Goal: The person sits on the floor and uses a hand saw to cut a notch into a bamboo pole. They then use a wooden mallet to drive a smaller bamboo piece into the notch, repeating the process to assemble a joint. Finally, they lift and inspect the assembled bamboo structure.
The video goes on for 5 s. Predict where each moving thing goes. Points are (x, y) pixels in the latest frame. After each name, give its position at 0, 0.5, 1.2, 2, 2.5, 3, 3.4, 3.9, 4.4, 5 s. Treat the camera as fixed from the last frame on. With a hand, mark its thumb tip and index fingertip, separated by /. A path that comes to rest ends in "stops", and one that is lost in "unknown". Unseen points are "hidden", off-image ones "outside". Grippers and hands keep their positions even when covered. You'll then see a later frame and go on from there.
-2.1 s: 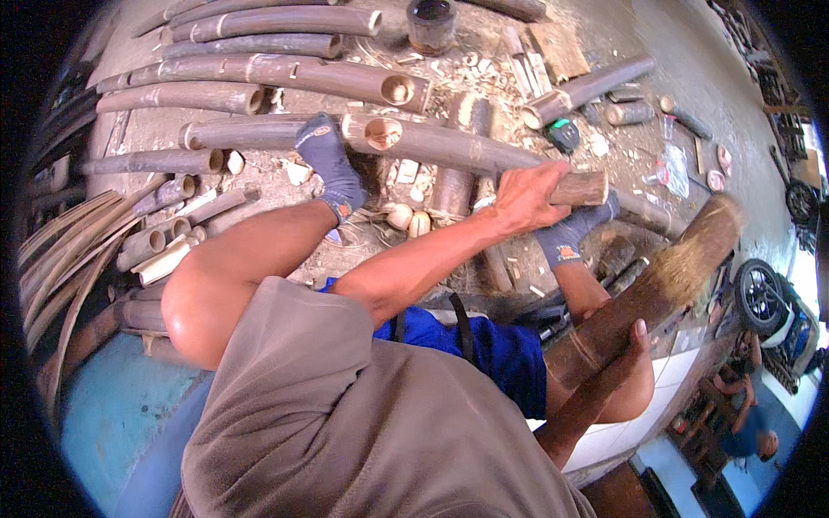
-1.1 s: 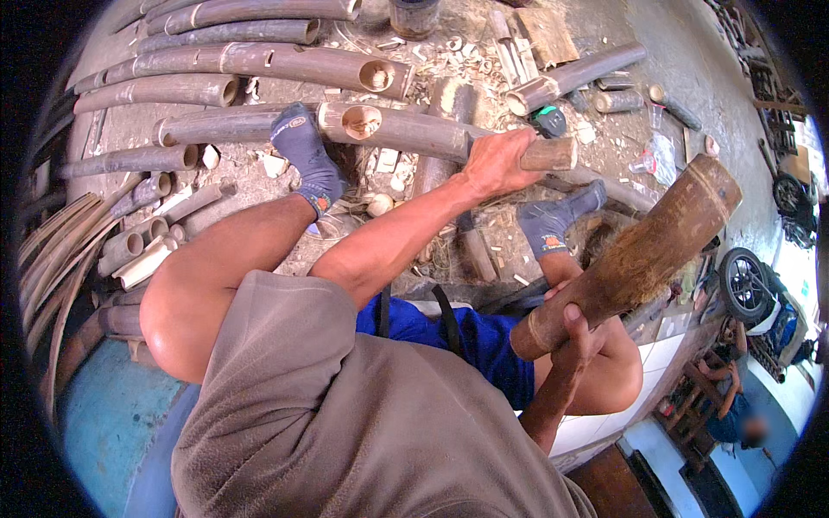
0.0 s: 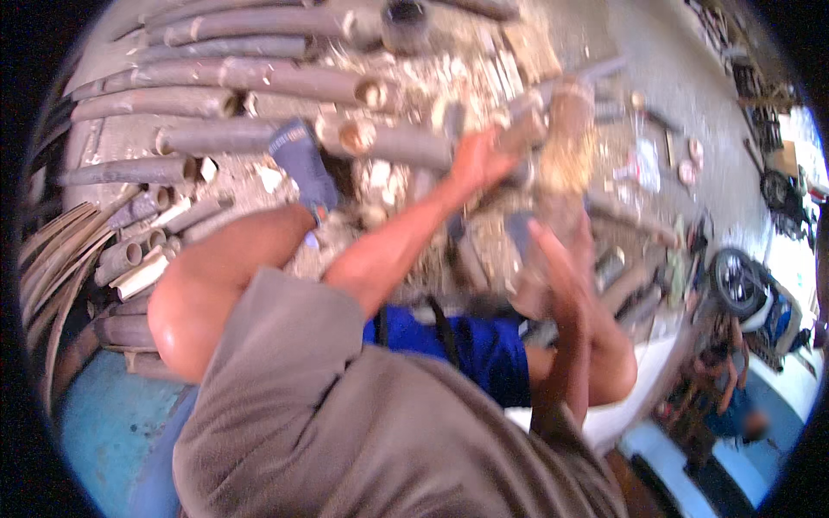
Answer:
thick frayed bamboo mallet: (561, 188) (600, 174) (640, 233) (573, 210) (578, 199) (583, 112) (572, 100) (573, 142) (615, 206) (554, 227)
wooden-handled carving knife: (503, 145) (505, 145) (522, 194) (422, 107) (428, 105) (433, 102) (438, 101) (400, 92) (519, 166) hidden
left hand: (520, 157)/(501, 135) (520, 159)/(503, 135) (528, 185)/(526, 161) (447, 98)/(438, 103) (455, 100)/(446, 105) (460, 108)/(454, 107) (461, 106)/(457, 107) (423, 88)/(414, 84) (533, 180)/(514, 163) outside
right hand: (574, 194)/(590, 186) (589, 203)/(614, 193) (598, 268)/(629, 249) (537, 259)/(572, 231) (545, 243)/(588, 215) (531, 75)/outside (509, 128)/(509, 59) (558, 188)/(594, 140) (594, 247)/(620, 226) (532, 270)/(567, 233)

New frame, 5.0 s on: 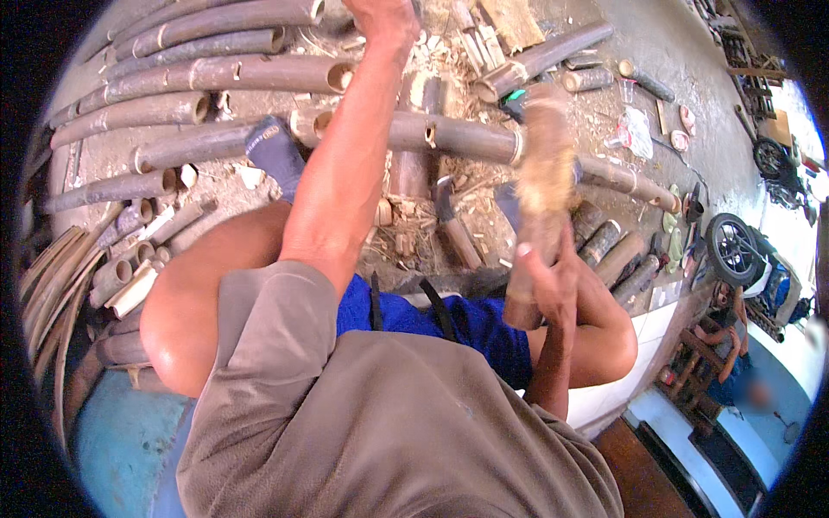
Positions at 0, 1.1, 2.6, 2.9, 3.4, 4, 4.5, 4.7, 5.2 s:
thick frayed bamboo mallet: (541, 201) (429, 256) stops
wooden-handled carving knife: hidden (502, 221) (654, 298) (675, 314) (673, 330) (673, 318) (670, 324) (670, 330) (661, 329)
long notched bamboo pole: (443, 133) (456, 136) (451, 139) (476, 135) (405, 119) (363, 131) (505, 196) stops
left hand: outside (423, 132)/(422, 113) (428, 120)/(409, 110) (464, 162)/(478, 118) (385, 143)/(400, 99) (495, 173)/(486, 127) outside outside outside
right hand: (522, 247)/(556, 205) (504, 209)/(503, 208) (648, 280)/(647, 261) (699, 315)/(685, 283) (701, 329)/(675, 313) (700, 314)/(678, 297) (691, 322)/(669, 309) (694, 328)/(687, 311) (686, 324)/(683, 308)

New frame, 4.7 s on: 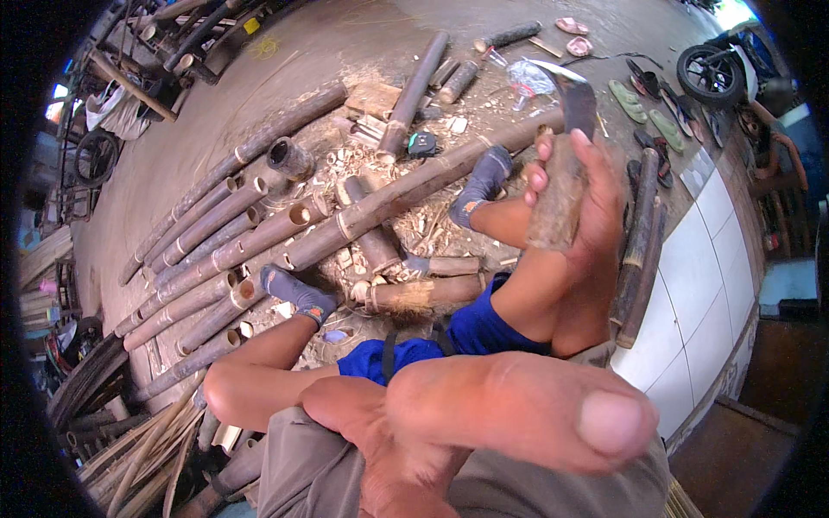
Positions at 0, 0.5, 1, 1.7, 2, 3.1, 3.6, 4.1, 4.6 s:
thick frayed bamboo mallet: (421, 294) (421, 294) (421, 294) (421, 294) (421, 294) (414, 296) (398, 233) (426, 179) (440, 153)
wooden-handled carving knife: (566, 162) (554, 171) (541, 170) (569, 167) (564, 161) (361, 221) (236, 164) (243, 163) (417, 194)
left hand: outside outside outside (282, 398)/(258, 388) (254, 444)/(233, 430) (369, 228)/(357, 213) (243, 146)/(246, 153) (249, 149)/(249, 157) (432, 198)/(409, 181)
right hand: (579, 133)/(560, 132) (561, 139)/(550, 135) (545, 138)/(531, 133) (588, 130)/(555, 139) (577, 133)/(553, 133) (435, 301)/(433, 279) (417, 256)/(430, 226) (489, 171)/(452, 199) (503, 187)/(463, 173)

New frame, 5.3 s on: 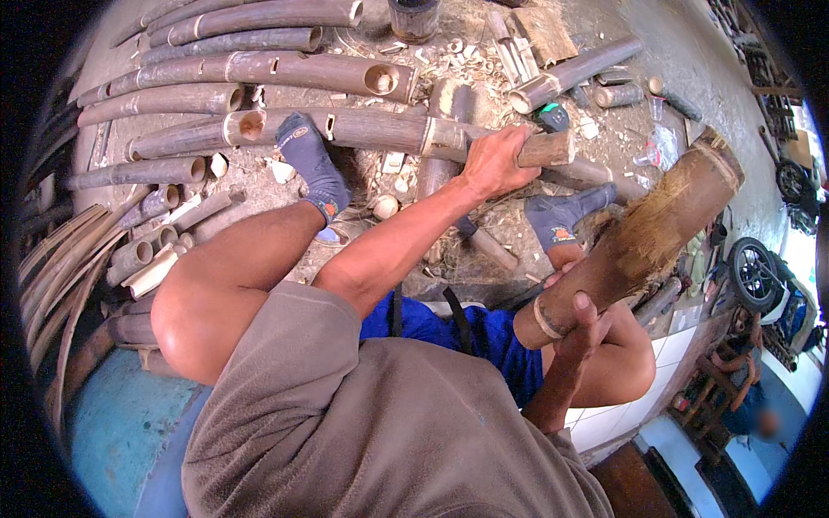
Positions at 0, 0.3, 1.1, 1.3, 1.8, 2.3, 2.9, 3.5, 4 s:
thick frayed bamboo mallet: (635, 246) (632, 242) (575, 171) (744, 209) (710, 211) (645, 237) (572, 223) (557, 217) (680, 140)
wooden-handled carving knife: (525, 152) (524, 151) (515, 134) (513, 128) (518, 128) (535, 174) (414, 94) (417, 94) (427, 87)
left hand: (535, 170)/(527, 139) (535, 171)/(527, 138) (534, 148)/(515, 120) (529, 144)/(511, 122) (529, 145)/(511, 123) (535, 174)/(531, 146) (436, 84)/(429, 92) (441, 88)/(433, 98) (455, 91)/(448, 92)
right hand: (581, 298)/(577, 265) (581, 295)/(574, 266) (607, 223)/(628, 210) (706, 200)/(724, 198) (659, 209)/(675, 200) (590, 275)/(621, 250) (536, 261)/(561, 235) (521, 261)/(555, 230) (598, 122)/(666, 73)

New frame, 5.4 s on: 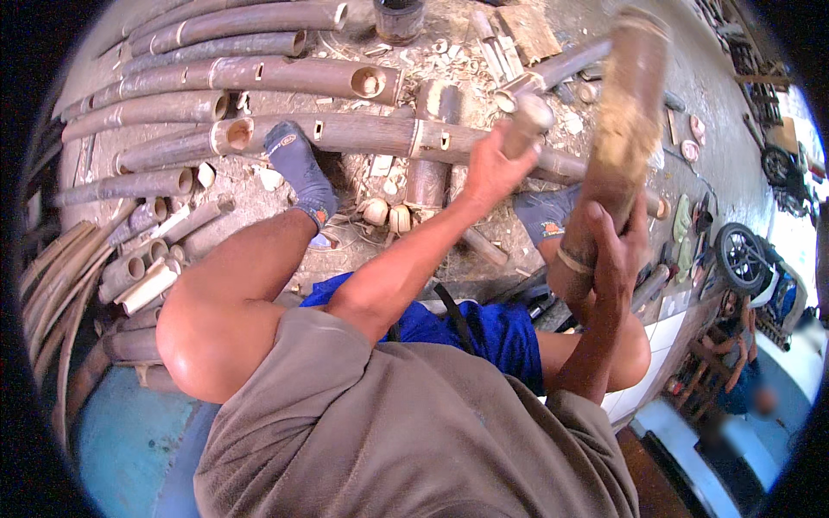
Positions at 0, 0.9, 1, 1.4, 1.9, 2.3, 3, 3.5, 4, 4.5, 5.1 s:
thick frayed bamboo mallet: (615, 155) (572, 151) (574, 153) (579, 144) (461, 108) (508, 71) (586, 118) (533, 212) (502, 290) (510, 295) (510, 295)
wooden-handled carving knife: (518, 136) (511, 131) (510, 130) (510, 125) (494, 104) (497, 104) (445, 78) (445, 92) (547, 122) (504, 210) (432, 186)
left hand: (539, 151)/(521, 129) (528, 144)/(512, 114) (528, 144)/(512, 114) (526, 138)/(507, 115) (514, 111)/(487, 95) (513, 111)/(488, 101) (467, 85)/(461, 85) (469, 97)/(456, 104) (576, 134)/(553, 108) (452, 163)/(450, 122) (420, 116)/(409, 115)
right hand: (587, 206)/(624, 171) (602, 213)/(627, 186) (604, 213)/(629, 187) (611, 213)/(634, 185) (572, 157)/(604, 103) (595, 120)/(611, 83) (607, 148)/(625, 114) (529, 256)/(564, 201) (502, 268)/(529, 226) (519, 175)/(506, 180) (432, 159)/(431, 169)

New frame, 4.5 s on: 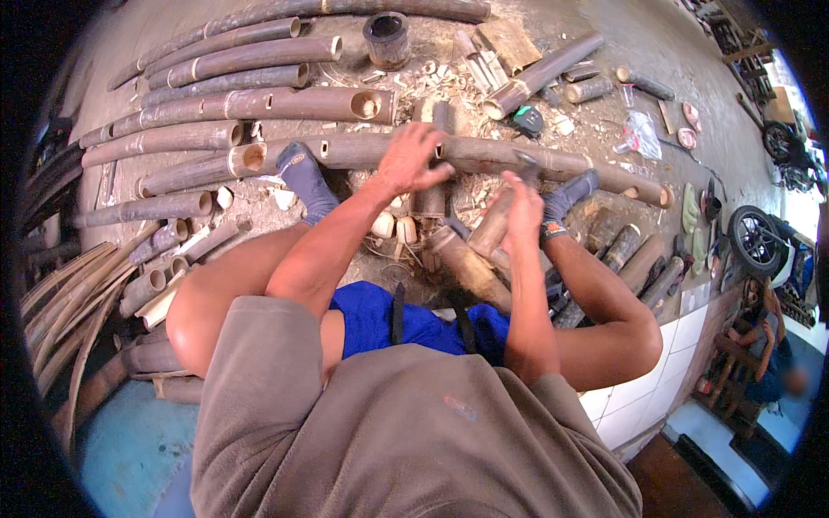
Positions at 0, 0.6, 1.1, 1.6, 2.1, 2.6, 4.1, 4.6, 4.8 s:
thick frayed bamboo mallet: (469, 268) (469, 268) (469, 268) (469, 268) (469, 268) (469, 268) (458, 245) (546, 182) (603, 217)
wooden-handled carving knife: (503, 210) (436, 198) (455, 198) (436, 197) (458, 239) (480, 263) (357, 3) (500, 94) (521, 168)
long notched bamboo pole: (421, 153) (426, 153) (423, 152) (424, 151) (409, 152) (422, 150) (385, 146) stops
left hand: (449, 171)/(444, 134) (418, 133)/(408, 133) (417, 133)/(406, 140) (415, 133)/(406, 139) (458, 174)/(448, 135) (389, 172)/(401, 130) outside/(361, 1) (506, 103)/(481, 84) (535, 183)/(522, 151)
right hand: (513, 175)/(501, 182) (433, 172)/(434, 183) (442, 178)/(449, 186) (432, 171)/(433, 182) (449, 237)/(458, 244) (462, 251)/(470, 262) (461, 289)/(475, 249) (580, 252)/(544, 219) (619, 273)/(585, 239)

